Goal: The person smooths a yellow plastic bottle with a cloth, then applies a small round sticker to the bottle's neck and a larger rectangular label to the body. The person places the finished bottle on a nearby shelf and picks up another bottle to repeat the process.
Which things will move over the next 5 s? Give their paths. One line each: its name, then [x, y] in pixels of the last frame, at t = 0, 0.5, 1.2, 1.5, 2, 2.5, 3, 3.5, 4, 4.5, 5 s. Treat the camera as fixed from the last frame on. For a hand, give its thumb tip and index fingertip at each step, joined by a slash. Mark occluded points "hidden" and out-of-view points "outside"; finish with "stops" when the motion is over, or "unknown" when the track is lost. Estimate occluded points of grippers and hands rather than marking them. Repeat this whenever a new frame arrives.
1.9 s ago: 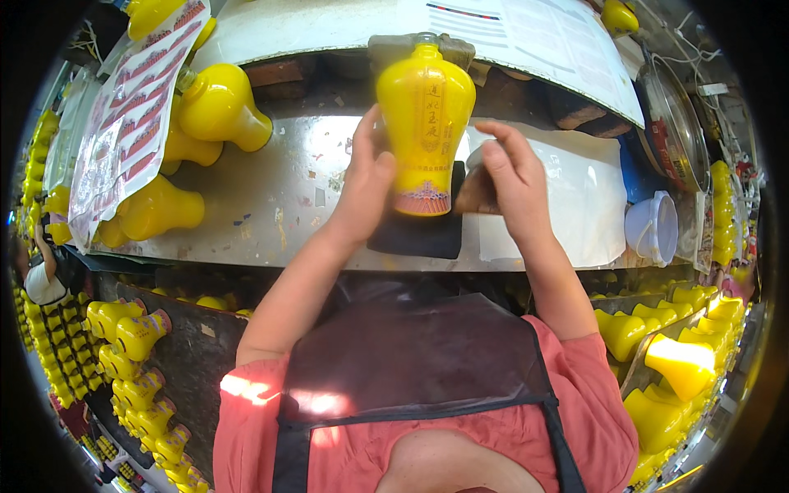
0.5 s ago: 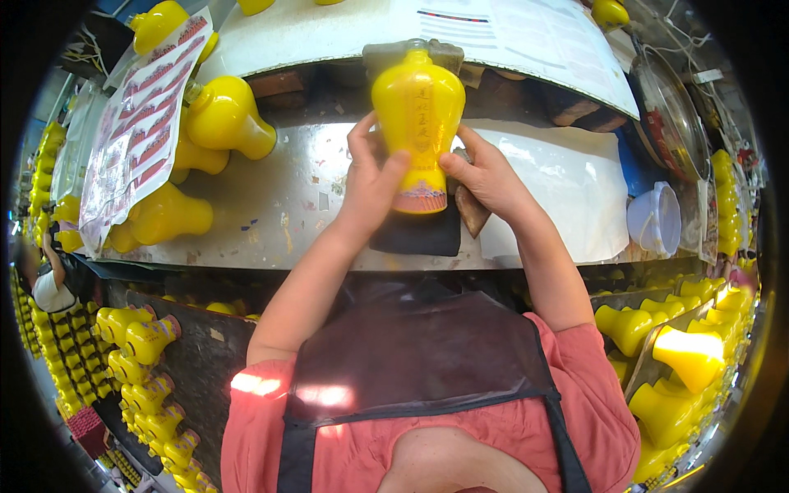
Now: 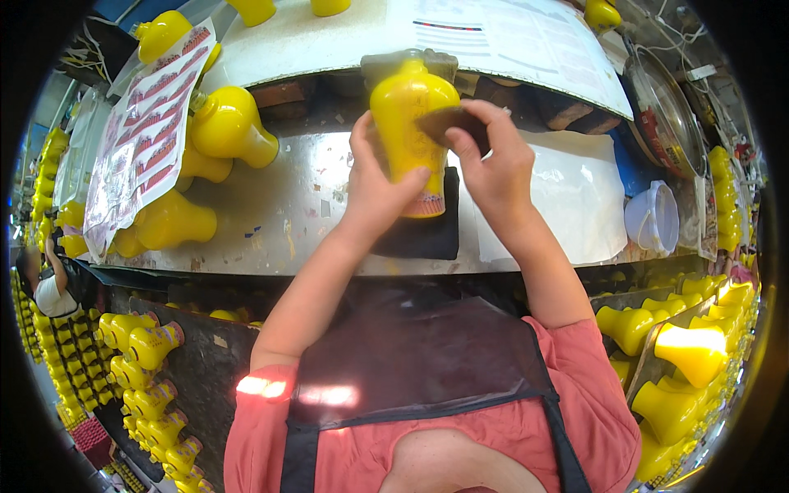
flat brown scraper: [449, 127] [451, 164] [468, 109] [475, 87] [465, 160] [453, 170] [462, 170] [471, 157] [470, 153] [458, 164] [460, 162]
left hand: [423, 168]/[368, 111] [404, 161]/[368, 109] [376, 143]/[373, 106] [418, 127]/[388, 75] [403, 84]/[406, 80] [399, 80]/[406, 78] [413, 85]/[406, 70] [404, 76]/[405, 71] [404, 84]/[403, 71] [418, 119]/[391, 76] [416, 99]/[407, 80]
right hand: [455, 130]/[466, 107] [451, 179]/[464, 178] [397, 225]/[377, 206] [489, 84]/[488, 64] [432, 106]/[438, 82] [430, 121]/[419, 83] [431, 124]/[429, 77] [433, 90]/[438, 82] [432, 89]/[441, 86] [433, 114]/[421, 90] [431, 115]/[427, 80]

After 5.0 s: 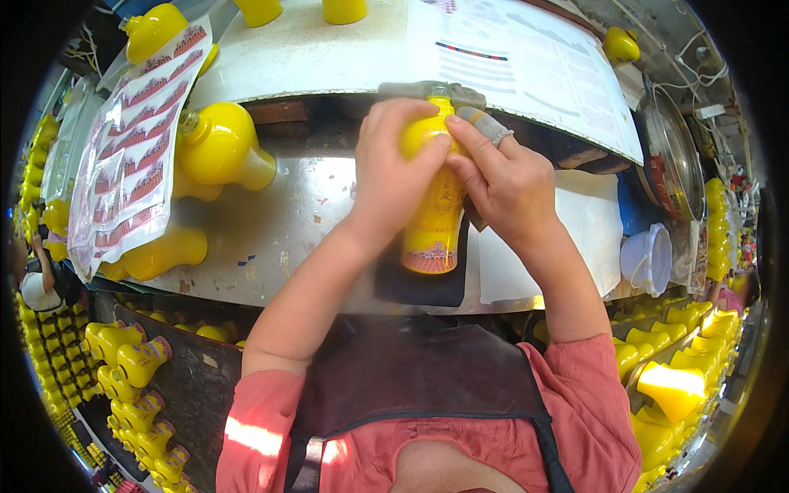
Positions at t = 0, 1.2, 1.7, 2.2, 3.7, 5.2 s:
flat brown scraper: [476, 216] [490, 212] [496, 214] [496, 212] [438, 107] [484, 189]
left hand: [435, 138]/[425, 113] [434, 118]/[430, 109] [430, 120]/[429, 112] [424, 139]/[422, 112] [446, 166]/[401, 98] [441, 152]/[423, 106]
right hand: [450, 160]/[451, 120] [453, 145]/[461, 121] [452, 147]/[457, 120] [456, 147]/[458, 121] [444, 100]/[436, 74] [490, 198]/[497, 192]

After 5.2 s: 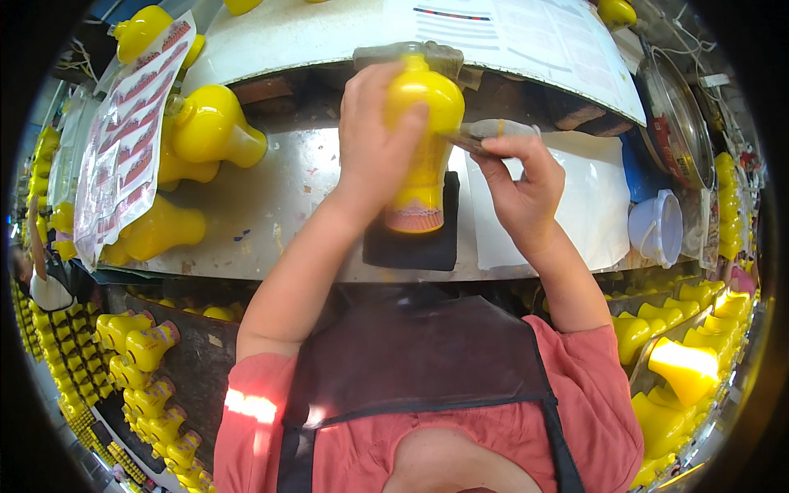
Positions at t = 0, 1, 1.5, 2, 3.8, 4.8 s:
flat brown scraper: [469, 144] [467, 223] [474, 224] [474, 131] [444, 71] [455, 167]
left hand: [421, 110]/[399, 67] [411, 159]/[353, 105] [395, 158]/[362, 106] [393, 175]/[370, 115] [389, 77]/[392, 70] [397, 76]/[406, 69]
right hand: [477, 155]/[481, 146] [434, 165]/[433, 132] [441, 170]/[439, 137] [481, 132]/[496, 112] [446, 59]/[445, 41] [467, 171]/[478, 167]

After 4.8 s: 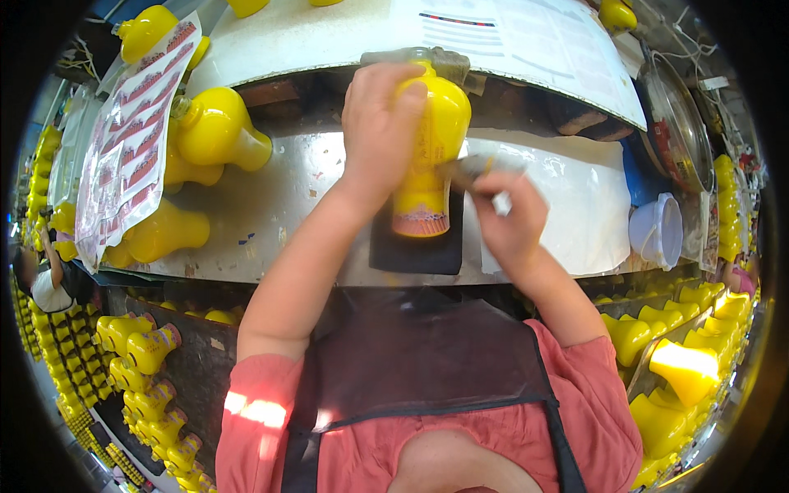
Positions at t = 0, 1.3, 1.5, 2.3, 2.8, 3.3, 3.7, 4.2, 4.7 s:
flat brown scraper: [461, 173] [440, 71] [446, 58] [442, 184] [449, 160] [424, 196] [459, 128] [460, 107] [447, 84]
left hand: [404, 82]/[413, 74] [438, 175]/[386, 91] [438, 184]/[370, 99] [390, 171]/[374, 124] [419, 224]/[396, 155] [424, 217]/[392, 157] [430, 220]/[392, 154] [423, 221]/[383, 150] [426, 222]/[392, 155]
right hand: [472, 176]/[484, 173] [441, 59]/[440, 44] [447, 56]/[446, 33] [463, 199]/[459, 195] [468, 178]/[468, 168] [455, 206]/[440, 196] [464, 143]/[464, 120] [469, 113]/[469, 90] [448, 73]/[438, 51]

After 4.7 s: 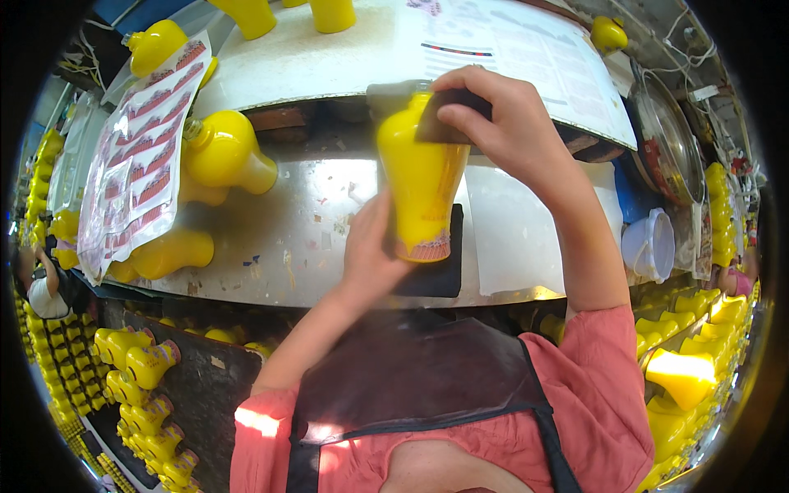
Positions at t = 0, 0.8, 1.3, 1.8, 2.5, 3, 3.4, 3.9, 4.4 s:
flat brown scraper: [449, 117] [484, 179] [432, 222] [477, 239] [459, 262] [514, 121] [456, 52] [564, 137] [557, 169]
purple flower decal: [424, 6] [424, 6] [424, 6] [424, 6] [424, 6] [424, 6] outside [523, 50] [545, 82]
left hand: [426, 246]/[394, 183] [429, 247]/[395, 181] [417, 241]/[386, 176] [430, 240]/[385, 168] [421, 216]/[380, 149] [419, 211]/[367, 150] [426, 222]/[379, 153] [426, 223]/[378, 156] [416, 211]/[356, 150]
right hand: [449, 106]/[440, 85] [472, 200]/[482, 192] [451, 227]/[455, 221] [467, 189]/[458, 166] [443, 204]/[452, 164] [506, 71]/[501, 58] [447, 25]/[439, 19] [549, 82]/[545, 81] [551, 132]/[552, 108]

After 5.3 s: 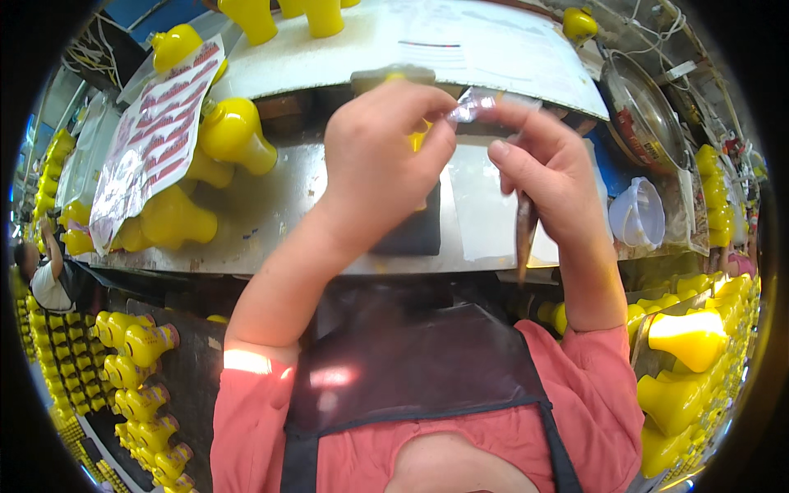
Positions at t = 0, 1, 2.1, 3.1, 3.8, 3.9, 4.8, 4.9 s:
yellow vase-shaped bottle: [417, 142] [403, 142] [404, 146] [402, 144] stops
flat brown scraper: [525, 232] [462, 133] [457, 213] [448, 218] [458, 216] [450, 219] [438, 176] [437, 175]
purple flower decal: [469, 111] [409, 133] [405, 139] [405, 137] [400, 137] [399, 135] [408, 119] [407, 120]
left hand: [448, 120]/[448, 107] [405, 161]/[354, 123] [388, 161]/[359, 124] [393, 157]/[398, 109] [381, 136]/[359, 90] [389, 142]/[368, 86] [407, 150]/[359, 117] [408, 153]/[359, 120]
right hand: [492, 147]/[473, 105] [418, 76]/[426, 75] [427, 165]/[446, 113] [429, 155]/[440, 117] [434, 157]/[443, 114] [433, 156]/[443, 115] [419, 136]/[411, 95] [416, 138]/[406, 97]

